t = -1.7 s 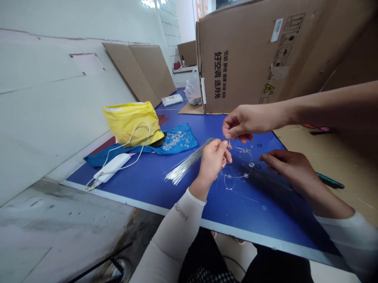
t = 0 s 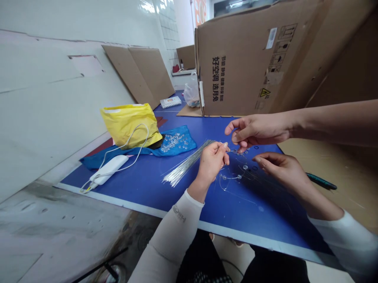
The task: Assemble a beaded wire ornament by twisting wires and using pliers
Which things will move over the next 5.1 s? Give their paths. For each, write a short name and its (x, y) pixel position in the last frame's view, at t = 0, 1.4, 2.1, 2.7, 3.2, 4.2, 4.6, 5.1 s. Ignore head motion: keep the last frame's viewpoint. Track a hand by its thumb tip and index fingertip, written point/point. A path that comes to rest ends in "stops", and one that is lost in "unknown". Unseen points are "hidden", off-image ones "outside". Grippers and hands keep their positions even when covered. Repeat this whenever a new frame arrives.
beaded wire ornament: (234, 167) (233, 168) (234, 169) (235, 174) (238, 176) stops
left hand: (229, 141)/(228, 151) (231, 142)/(230, 153) (240, 148)/(231, 154) (243, 151)/(234, 158) (243, 153)/(237, 160) (240, 149)/(237, 158) stops
right hand: (253, 158)/(255, 163) (240, 155)/(239, 154) (242, 154)/(241, 156) (243, 154)/(243, 154) (245, 154)/(243, 155) (245, 154)/(244, 156) (245, 154)/(245, 157) (246, 155)/(243, 153)

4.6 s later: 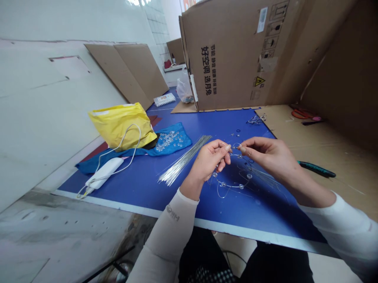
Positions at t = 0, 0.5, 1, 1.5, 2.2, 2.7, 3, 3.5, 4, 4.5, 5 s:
green-handled pliers: (302, 164) (302, 164) (302, 164) (302, 164) (302, 164) (302, 164) (302, 164) (302, 164) (302, 164) (302, 164) (285, 166)
right hand: (237, 148)/(238, 151) (238, 148)/(237, 146) (238, 148)/(236, 146) (238, 148)/(236, 147) (237, 148)/(236, 150) (243, 147)/(242, 149) (243, 161)/(242, 162) (238, 157)/(243, 164) (239, 159)/(240, 161) (245, 160)/(240, 152) (285, 168)/(282, 159)

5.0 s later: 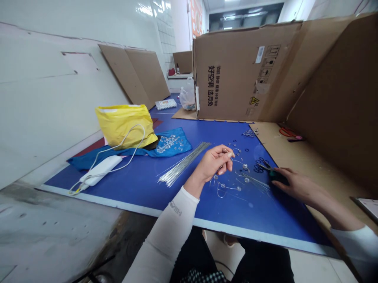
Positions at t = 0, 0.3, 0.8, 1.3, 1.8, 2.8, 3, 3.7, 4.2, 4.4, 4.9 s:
green-handled pliers: (274, 175) (275, 175) (277, 173) (284, 166) (262, 169) (261, 170) (262, 170) (262, 170) (262, 171) (263, 170) (283, 173)
right hand: (274, 177)/(271, 169) (273, 181)/(276, 169) (280, 177)/(280, 169) (282, 169)/(279, 168) (261, 176)/(257, 165) (260, 178)/(253, 166) (261, 177)/(255, 166) (261, 178)/(255, 167) (261, 179)/(254, 168) (263, 177)/(255, 166) (282, 176)/(276, 170)

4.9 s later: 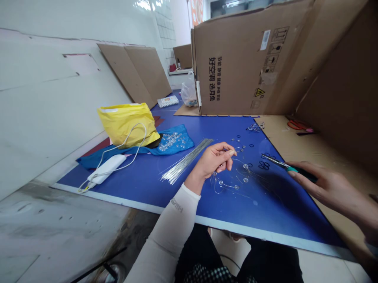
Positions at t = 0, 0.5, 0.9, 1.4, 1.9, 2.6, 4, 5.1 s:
left hand: (237, 151)/(234, 155) (237, 151)/(234, 155) (239, 151)/(235, 156) (240, 152)/(237, 156) (241, 152)/(237, 156) (244, 161)/(240, 158) (242, 165)/(241, 162) (239, 158)/(238, 159)
right hand: (289, 173)/(283, 167) (284, 173)/(284, 169) (272, 174)/(267, 169) (247, 164)/(246, 165) (246, 164)/(240, 163) (245, 163)/(240, 162) (242, 160)/(242, 163) (241, 157)/(241, 162)

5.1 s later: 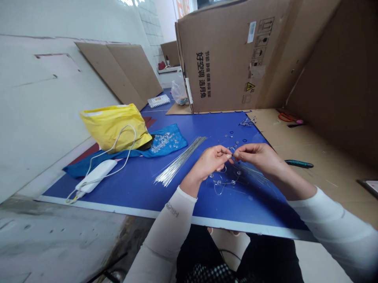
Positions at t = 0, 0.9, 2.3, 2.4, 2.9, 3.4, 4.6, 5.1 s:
green-handled pliers: (289, 162) (289, 162) (289, 162) (289, 162) (289, 162) (289, 162) (278, 164) (276, 165)
left hand: (232, 155)/(231, 155) (229, 147)/(230, 156) (232, 157)/(230, 155) (232, 157)/(230, 154) (236, 157)/(229, 156) (234, 153)/(228, 155) (234, 152)/(226, 152) (230, 151)/(226, 151)
right hand: (233, 154)/(234, 159) (232, 152)/(234, 155) (231, 153)/(233, 158) (231, 153)/(232, 158) (230, 152)/(232, 156) (229, 156)/(230, 158) (272, 159)/(270, 152) (285, 170)/(288, 160)

